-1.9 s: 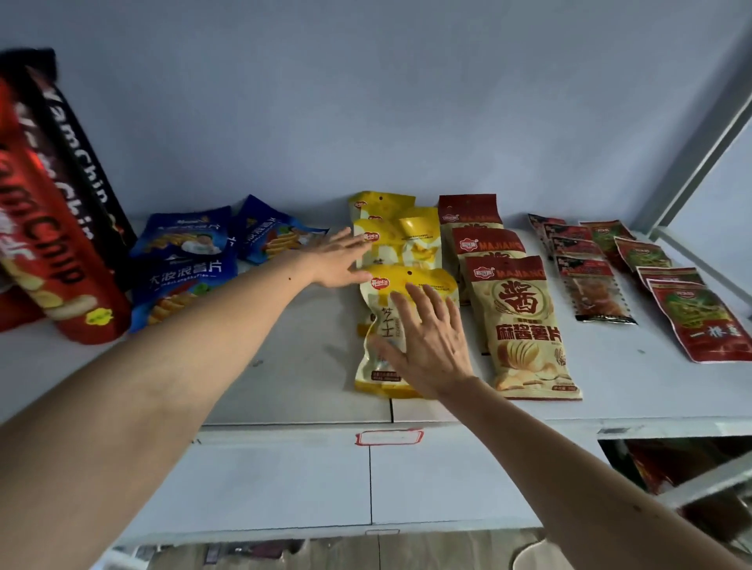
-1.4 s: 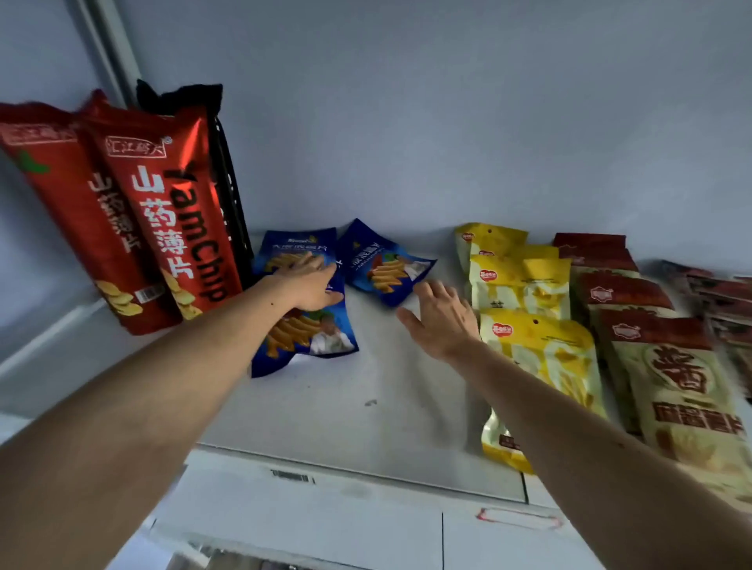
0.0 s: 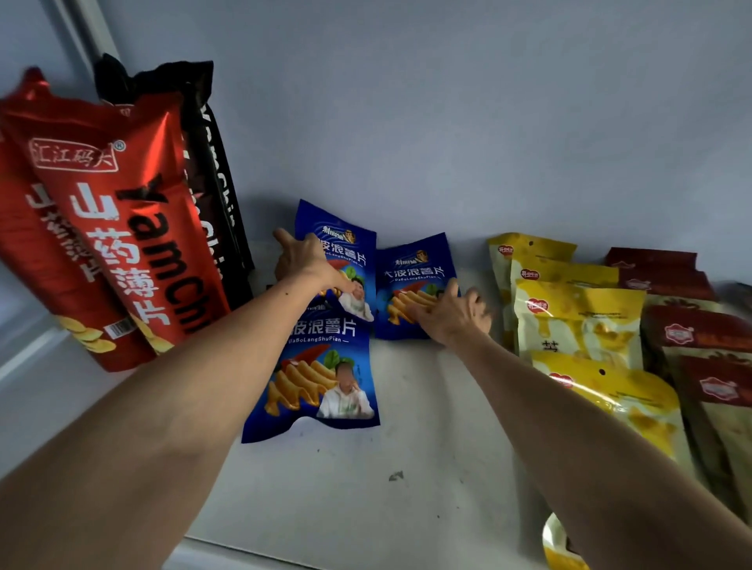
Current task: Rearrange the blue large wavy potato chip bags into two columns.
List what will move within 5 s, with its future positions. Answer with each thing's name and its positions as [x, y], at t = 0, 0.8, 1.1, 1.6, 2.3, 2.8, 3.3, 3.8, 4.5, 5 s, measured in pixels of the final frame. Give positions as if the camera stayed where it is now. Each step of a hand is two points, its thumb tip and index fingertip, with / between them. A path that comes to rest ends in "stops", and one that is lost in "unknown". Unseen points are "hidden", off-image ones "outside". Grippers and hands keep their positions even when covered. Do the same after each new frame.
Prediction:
blue wavy potato chip bag: [415, 286] [454, 258] [445, 273] [443, 234] stops
blue wavy potato chip bag: [338, 261] [368, 273] [370, 291] [443, 306] [445, 303] [441, 265] stops
blue wavy potato chip bag: hidden hidden [331, 274] [331, 274] [331, 274] [331, 274] [319, 277] [363, 230] [442, 331] [450, 330]
blue wavy potato chip bag: [315, 374] [315, 374] [315, 374] [315, 374] [315, 374] [307, 373] [312, 360] [380, 345] [431, 477] [432, 477]
left hand: [363, 290]/[312, 253] [371, 290]/[328, 246] [374, 303]/[345, 265] [433, 323]/[406, 286] [339, 294]/[338, 269] [338, 355]/[325, 303] [330, 316]/[310, 304] [343, 227]/[338, 266] [396, 321]/[382, 321] [413, 328]/[400, 322]
right hand: [407, 306]/[451, 284] [466, 281]/[478, 270] [462, 279]/[490, 265] [461, 303]/[487, 285] [394, 314]/[412, 307] [337, 355]/[366, 341] [345, 335]/[365, 329] [423, 328]/[430, 304] [492, 437]/[499, 430] [478, 449]/[502, 441]

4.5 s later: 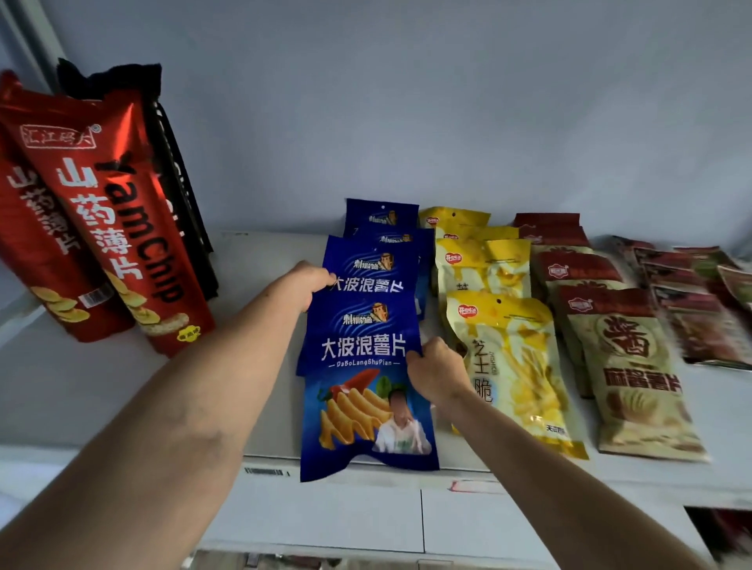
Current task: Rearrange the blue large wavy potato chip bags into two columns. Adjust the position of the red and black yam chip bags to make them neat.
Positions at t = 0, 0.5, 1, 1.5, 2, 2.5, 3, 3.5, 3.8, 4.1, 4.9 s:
blue wavy potato chip bag: [369, 273] [376, 274] [384, 277] [377, 270] [379, 269] [387, 270] stops
blue wavy potato chip bag: [367, 382] [370, 383] [366, 378] [374, 363] [370, 359] [382, 355] [377, 351] stops
red yam chip bag: [115, 223] [115, 223] [115, 223] [115, 223] [115, 223] [115, 223] [115, 223] [122, 233] [140, 227] [168, 223] [276, 206]
red yam chip bag: [41, 241] [41, 241] [41, 241] [41, 241] [41, 241] [41, 241] [41, 241] outside outside [13, 217] [128, 218]
left hand: [339, 279]/[328, 282] [354, 283]/[343, 279] [359, 276]/[347, 274] [347, 271]/[337, 273] [348, 272]/[336, 259] [333, 255]/[333, 263] [279, 321]/[276, 308] [95, 308]/[55, 299] [79, 280]/outside [93, 276]/[37, 243] [190, 341]/[155, 286]
right hand: [414, 352]/[422, 350] [404, 361]/[422, 355] [402, 362]/[421, 357] [406, 359]/[426, 341] [325, 367]/[353, 328] [334, 360]/[375, 323] [253, 300]/[289, 264] [114, 301]/[181, 253] [107, 290]/[200, 232] [140, 277]/[212, 240] [248, 290]/[306, 255]

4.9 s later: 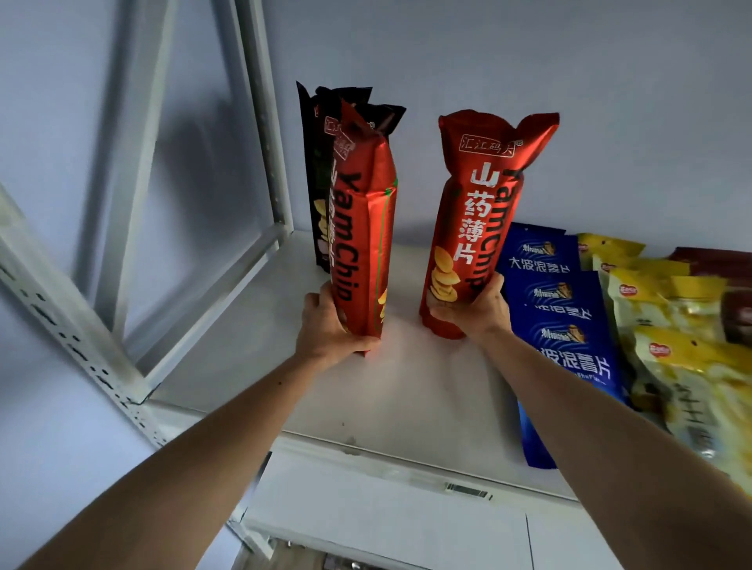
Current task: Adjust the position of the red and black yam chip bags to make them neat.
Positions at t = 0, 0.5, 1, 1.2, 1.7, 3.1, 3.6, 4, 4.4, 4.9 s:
red yam chip bag: [476, 226] [468, 215] [472, 198] [477, 195] [430, 173] stops
red yam chip bag: [361, 229] [394, 232] [423, 228] [434, 226] [461, 224] stops
black yam chip bag: [325, 194] [325, 194] [325, 194] [325, 194] [325, 194] [358, 205] [365, 207] [372, 213] [370, 217] [347, 212]
black yam chip bag: [313, 165] [313, 165] [313, 165] [313, 165] [313, 165] [313, 165] [295, 170] [319, 175] [331, 184] [359, 103]
left hand: [382, 348]/[343, 291] [405, 345]/[366, 299] [437, 336]/[380, 292] [444, 339]/[394, 292] [459, 337]/[410, 289] [295, 193]/[294, 194] [323, 183]/[317, 163] [335, 189]/[331, 176] [326, 195]/[331, 186] [312, 260]/[311, 258]
right hand: [431, 304]/[482, 275] [439, 304]/[472, 272] [445, 283]/[474, 259] [460, 285]/[482, 259] [447, 318]/[469, 274] [323, 281]/[383, 249] [337, 274]/[383, 249] [344, 284]/[393, 255] [344, 287]/[391, 259] [327, 288]/[370, 264]

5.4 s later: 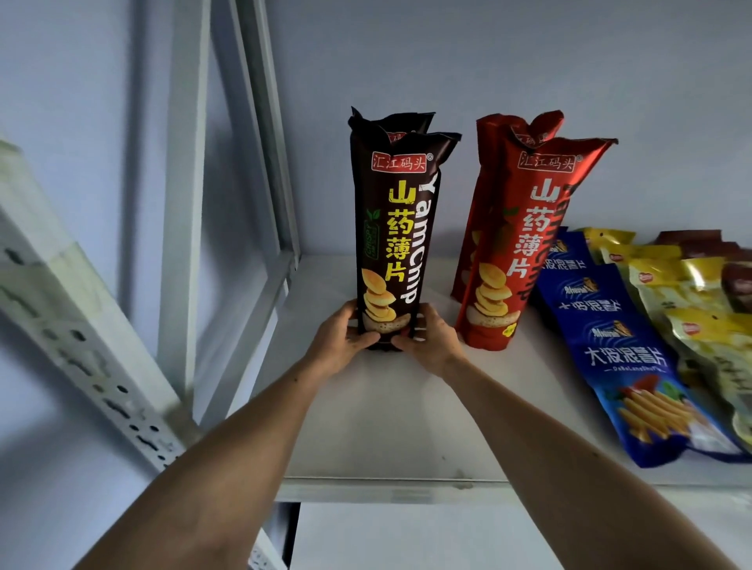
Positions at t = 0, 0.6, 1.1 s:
black yam chip bag: [395, 237] [393, 242] [408, 250]
left hand: [378, 336]/[365, 300] [389, 350]/[348, 308] [497, 400]/[465, 384]
right hand: [393, 341]/[410, 311] [423, 366]/[438, 332] [600, 409]/[618, 368]

